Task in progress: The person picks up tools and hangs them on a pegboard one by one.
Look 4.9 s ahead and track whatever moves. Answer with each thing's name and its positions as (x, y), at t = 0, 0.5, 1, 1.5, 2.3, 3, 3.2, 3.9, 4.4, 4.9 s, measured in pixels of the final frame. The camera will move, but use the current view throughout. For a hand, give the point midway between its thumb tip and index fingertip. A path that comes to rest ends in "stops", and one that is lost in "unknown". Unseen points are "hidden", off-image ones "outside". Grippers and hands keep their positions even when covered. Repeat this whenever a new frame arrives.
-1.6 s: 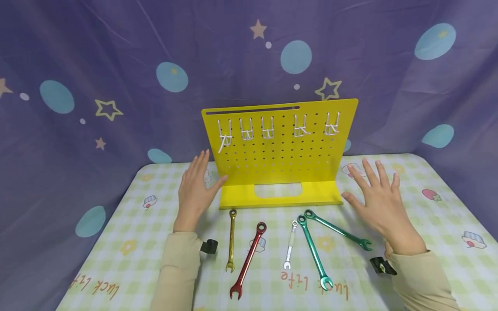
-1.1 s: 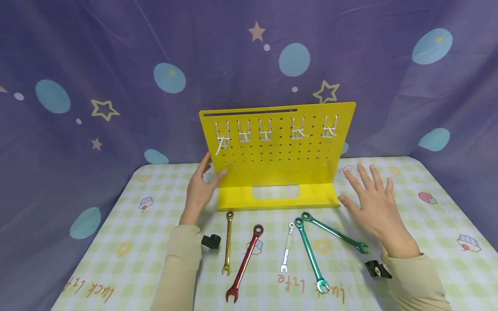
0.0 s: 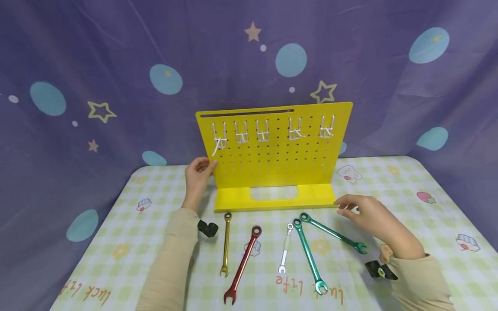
green wrench: (334, 233) (334, 233) (332, 232) (334, 235) (333, 223) (332, 193) (332, 185) (336, 165) (335, 160) (332, 158)
right hand: (330, 208) (321, 225) (318, 230) (321, 233) (320, 221) (324, 193) (324, 184) (328, 164) (329, 158) (325, 154)

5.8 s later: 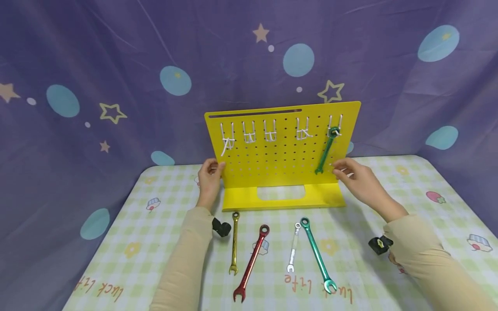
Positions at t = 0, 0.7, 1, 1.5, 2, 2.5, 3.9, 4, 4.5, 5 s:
large green wrench: (317, 254) (317, 254) (317, 254) (317, 253) (327, 249) (332, 250) (321, 203) (321, 197) (321, 172) (320, 164)
right hand: (327, 168) (313, 218) (308, 233) (305, 242) (312, 240) (314, 244) (310, 195) (310, 190) (311, 165) (310, 156)

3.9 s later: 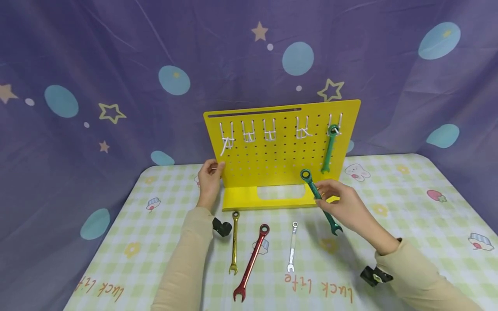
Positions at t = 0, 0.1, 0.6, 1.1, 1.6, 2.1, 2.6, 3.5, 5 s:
large green wrench: (321, 202) (321, 197) (320, 172) (320, 163) (320, 162) (316, 159) (308, 158) (302, 154) (302, 154)
right hand: (310, 194) (310, 189) (311, 164) (310, 155) (310, 154) (307, 152) (303, 152) (297, 176) (284, 243)

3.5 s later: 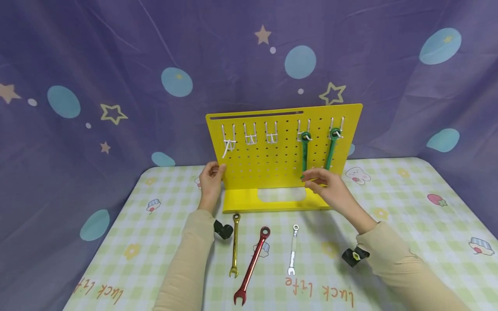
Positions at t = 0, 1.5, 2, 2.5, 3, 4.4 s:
small silver wrench: (293, 250) (291, 249) (290, 249) (296, 247) (289, 233) (280, 165)
right hand: (299, 179) (285, 246) (282, 245) (288, 244) (283, 230) (272, 160)

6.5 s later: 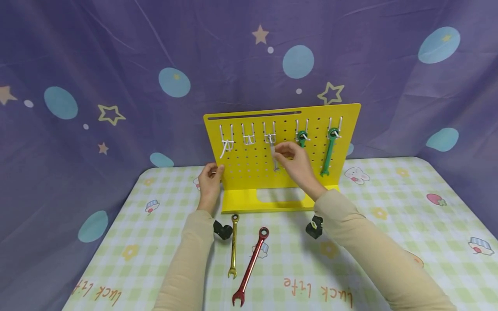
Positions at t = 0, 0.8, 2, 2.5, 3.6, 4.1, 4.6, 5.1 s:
red wrench: (251, 265) (251, 265) (251, 265) (251, 265) (251, 265) (250, 264) (249, 263) (250, 233)
left hand: (216, 166) (216, 166) (212, 167) (208, 178) (250, 248) (252, 251) (251, 250) (251, 216)
right hand: (269, 151) (300, 167) (340, 144) (337, 148) stops

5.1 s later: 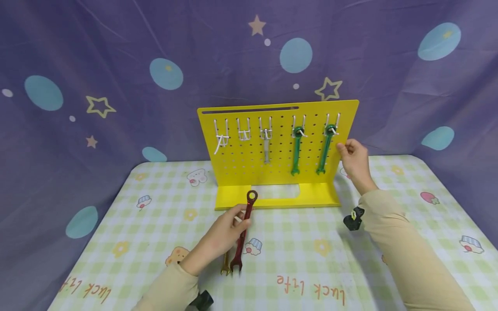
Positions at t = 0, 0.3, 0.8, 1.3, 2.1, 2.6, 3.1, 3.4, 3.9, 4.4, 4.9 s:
red wrench: (244, 231) (245, 210) (242, 182) (243, 169) (243, 161) (243, 157) (248, 154) stops
left hand: (246, 213) (245, 196) (241, 170) (240, 157) (240, 150) (238, 153) (232, 167) (228, 182) (221, 209) (221, 229) (220, 231)

